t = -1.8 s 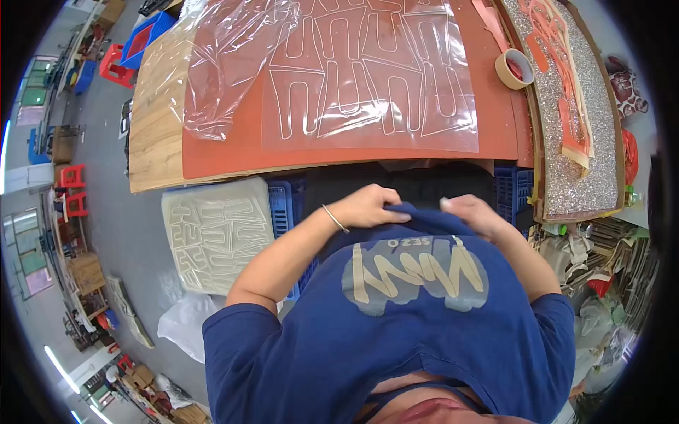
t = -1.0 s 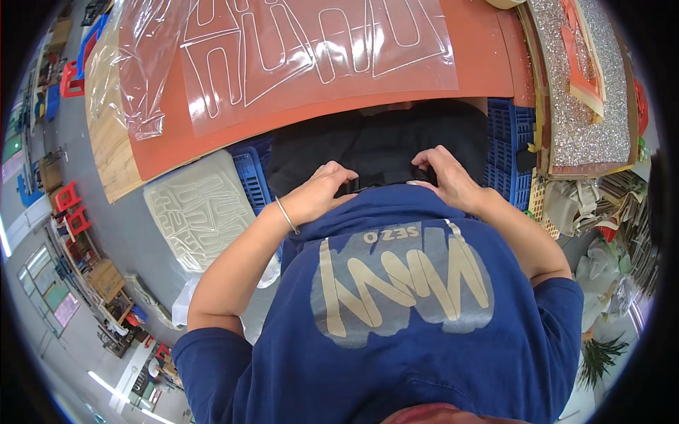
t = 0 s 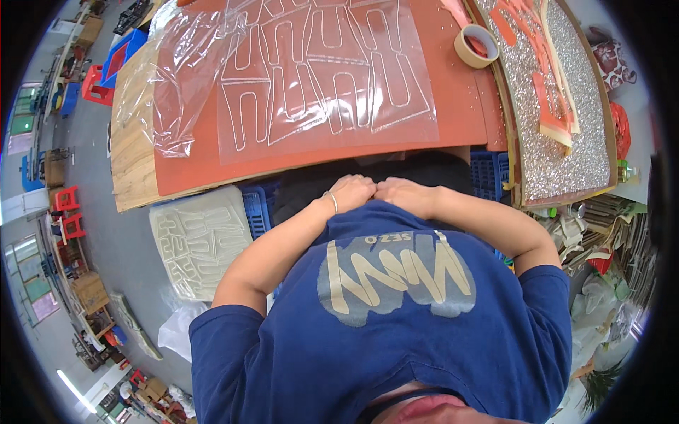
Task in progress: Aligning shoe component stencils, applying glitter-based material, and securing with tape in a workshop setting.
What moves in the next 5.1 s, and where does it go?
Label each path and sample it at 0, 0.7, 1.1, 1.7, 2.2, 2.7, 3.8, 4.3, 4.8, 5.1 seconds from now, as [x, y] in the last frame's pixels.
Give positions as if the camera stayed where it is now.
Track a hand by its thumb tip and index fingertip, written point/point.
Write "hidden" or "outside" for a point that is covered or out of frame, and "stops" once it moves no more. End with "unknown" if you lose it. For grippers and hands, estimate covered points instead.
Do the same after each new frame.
crinkled clear plastic film: [186, 74] [186, 74] [186, 74] [186, 74] [186, 74] [186, 74] [160, 72] [162, 64] [139, 107] [160, 115]
clear sheet with shoe part outlines: [324, 61] [324, 61] [324, 61] [324, 61] [324, 61] [324, 61] [324, 61] [310, 49] [313, 42] [315, 39]
left hand: [372, 198]/[370, 195] [374, 203]/[373, 197] [376, 195]/[378, 187] [342, 219]/[352, 216] [313, 212]/[323, 220] [174, 165]/[174, 170] [134, 148]/[137, 147] [108, 132]/[111, 131] [128, 198]/[136, 202] [149, 199]/[149, 209]
right hand: [386, 216]/[381, 211] [377, 209]/[377, 205] [375, 212]/[366, 208] [389, 209]/[394, 206] [432, 219]/[434, 220] [370, 167]/[382, 173] [209, 22]/[224, 13] [240, 76]/[230, 52] [257, 72]/[255, 70] [276, 69]/[271, 67]

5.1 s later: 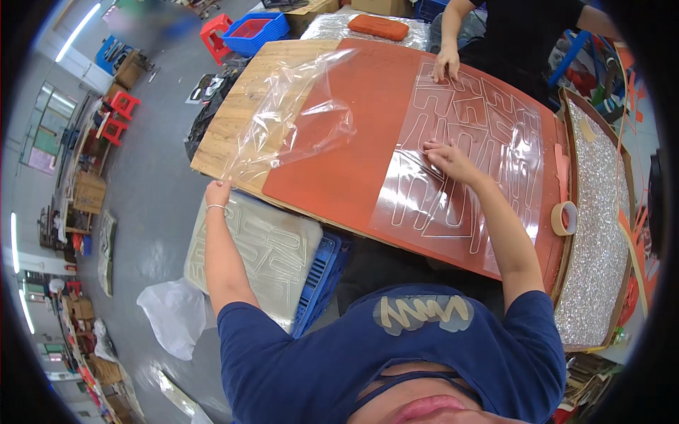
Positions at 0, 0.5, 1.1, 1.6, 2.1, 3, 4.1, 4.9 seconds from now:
crinkled clear plastic film: [289, 114] [301, 118] [305, 126] stops
clear sheet with shoe part outlines: [469, 154] [469, 154] [466, 161] [465, 168] [476, 176] stops
orange stencil with taped border: [634, 201] [634, 201] [634, 201] [634, 201] [634, 201] [634, 201] [495, 141] [485, 151]
roll of tan tape: [564, 218] [564, 218] [564, 218] [564, 219] [561, 231] stops
left hand: [230, 179]/[221, 186] [268, 173]/[250, 161] [377, 198]/[369, 177] [366, 192]/[349, 182] [368, 201]/[361, 187] [361, 192]/[355, 184] [407, 101]/[414, 93] [391, 195]/[397, 187]
right hand: [432, 160]/[426, 154] [524, 261]/[530, 252] [510, 256]/[516, 260] [553, 230]/[556, 222] [552, 249]/[556, 237] [578, 198]/[583, 191] [568, 228]/[562, 217] [555, 245]/[550, 234]

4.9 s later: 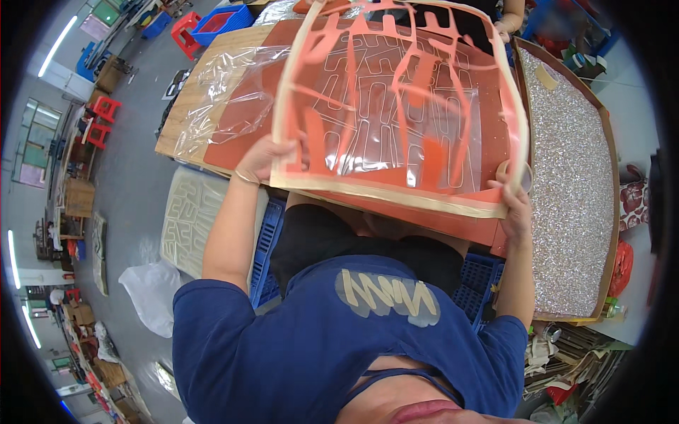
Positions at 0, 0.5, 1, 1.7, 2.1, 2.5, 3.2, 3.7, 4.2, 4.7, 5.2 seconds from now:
orange stencil with taped border: [398, 95] [393, 106] [392, 112] [393, 120] [392, 122] [392, 128] [391, 129] [391, 130] [397, 125] [411, 122] [409, 120]
left hand: [294, 144]/[304, 138] [299, 154]/[303, 149] [290, 160]/[294, 168] [295, 166]/[294, 175] [295, 171]/[292, 181] [295, 178]/[293, 186] [292, 180]/[293, 191] [291, 180]/[291, 190] [283, 179]/[288, 184] [277, 167]/[276, 176] [259, 149]/[268, 156]
right hand: [503, 190]/[496, 179] [491, 194]/[484, 190] [492, 200]/[486, 202] [494, 206]/[488, 211] [492, 212]/[484, 218] [493, 221]/[483, 224] [493, 220]/[484, 225] [488, 219]/[480, 225] [483, 218]/[476, 227] [516, 184]/[504, 168] [518, 198]/[507, 183]

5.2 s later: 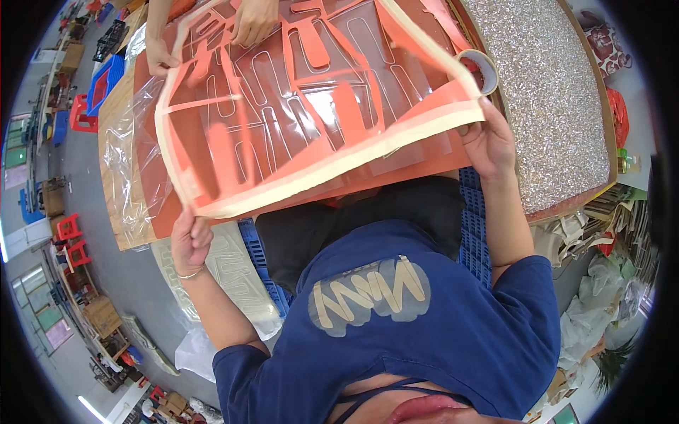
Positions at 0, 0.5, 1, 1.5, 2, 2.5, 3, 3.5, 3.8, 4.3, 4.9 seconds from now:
left hand: [184, 208]/[197, 209] [220, 206]/[230, 193] [226, 204]/[232, 198] [226, 203]/[227, 195] [226, 204]/[225, 195] [226, 204]/[224, 192] [225, 204]/[223, 192] [227, 202]/[225, 192] [226, 200]/[226, 192] [233, 200]/[238, 209] [234, 200]/[238, 207]
right hand: [489, 103]/[469, 90] [462, 126]/[457, 117] [453, 139]/[444, 128] [453, 142]/[444, 136] [453, 144]/[442, 140] [452, 143]/[442, 134] [452, 142]/[441, 129] [438, 143]/[433, 121] [389, 195]/[383, 146] [392, 192]/[381, 146] [393, 189]/[381, 147]

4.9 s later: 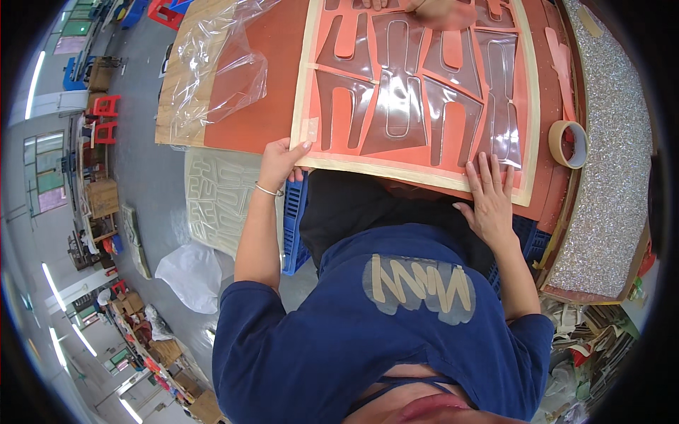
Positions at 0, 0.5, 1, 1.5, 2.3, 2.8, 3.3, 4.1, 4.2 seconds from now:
left hand: [309, 142]/[308, 150] [308, 146]/[296, 132] [347, 163]/[346, 130] [360, 122]/[348, 95] [440, 206]/[442, 174] [440, 203]/[444, 175] [447, 198]/[449, 174] [440, 150]/[429, 141] [436, 137]/[425, 129]
right hand: [460, 205]/[471, 163] [461, 203]/[464, 165] [461, 203]/[464, 165] [461, 204]/[463, 164] [478, 131]/[476, 114] [467, 110]/[466, 103] [458, 106]/[458, 100] [514, 138]/[520, 118] [515, 137]/[521, 117]

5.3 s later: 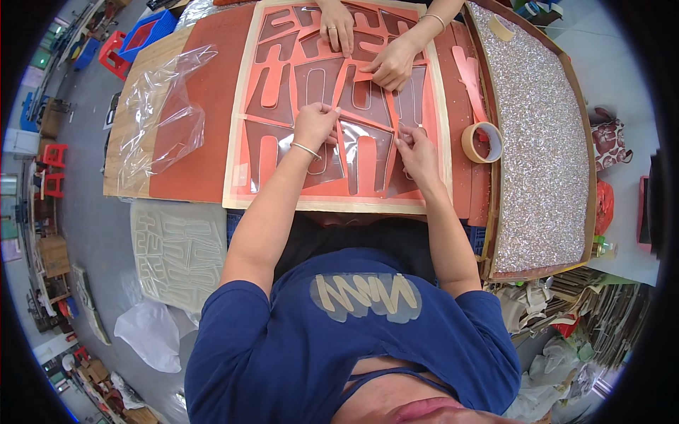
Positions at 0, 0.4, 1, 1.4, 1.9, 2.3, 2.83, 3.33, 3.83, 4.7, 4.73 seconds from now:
right hand: [397, 137]/[401, 129] [398, 142]/[400, 131] [394, 147]/[395, 135] [369, 190]/[374, 165] [337, 193]/[341, 164] [401, 119]/[403, 113] [396, 117]/[398, 116] [396, 152]/[394, 131] [400, 134]/[397, 121] [334, 193]/[338, 167] [332, 193]/[336, 168]

